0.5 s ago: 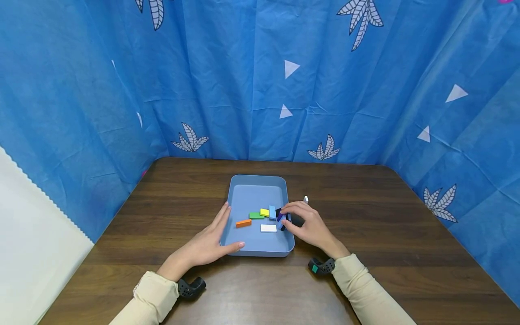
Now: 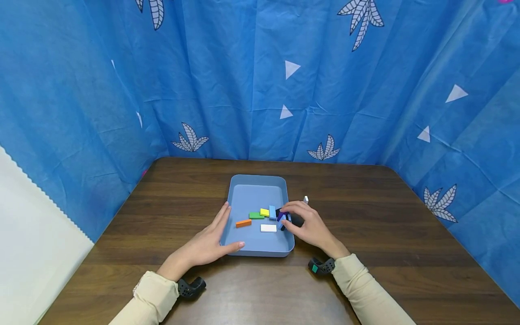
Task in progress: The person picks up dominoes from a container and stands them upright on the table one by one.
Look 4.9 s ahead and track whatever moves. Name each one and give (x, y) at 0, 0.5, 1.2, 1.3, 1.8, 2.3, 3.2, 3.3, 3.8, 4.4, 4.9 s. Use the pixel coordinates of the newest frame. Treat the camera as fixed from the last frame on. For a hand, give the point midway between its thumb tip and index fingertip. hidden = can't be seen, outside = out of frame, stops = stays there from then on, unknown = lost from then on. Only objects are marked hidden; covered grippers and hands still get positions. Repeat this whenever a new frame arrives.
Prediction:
blue domino: (281, 222) (282, 222) (281, 222) (281, 222) (281, 222) (280, 221) (281, 219) (281, 218) (285, 212) (294, 207) (301, 202)
right hand: (281, 220) (283, 221) (283, 220) (283, 221) (281, 219) (280, 220) (282, 217) (283, 215) (289, 210) (296, 204) (303, 199)

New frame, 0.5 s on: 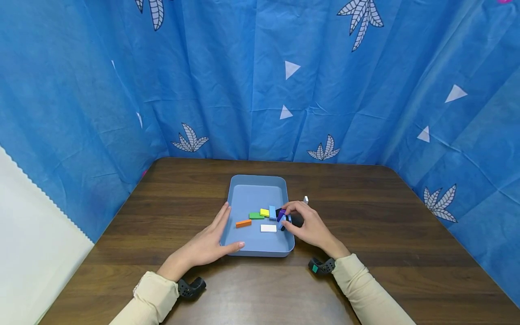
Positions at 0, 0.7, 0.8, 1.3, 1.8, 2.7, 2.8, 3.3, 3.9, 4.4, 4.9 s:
blue domino: (282, 222) (281, 222) (281, 222) (281, 222) (280, 221) (281, 219) (281, 218) (285, 212) (294, 207) (301, 202) (309, 198)
right hand: (283, 221) (283, 220) (283, 221) (281, 219) (280, 220) (282, 217) (283, 215) (289, 210) (296, 204) (303, 199) (312, 195)

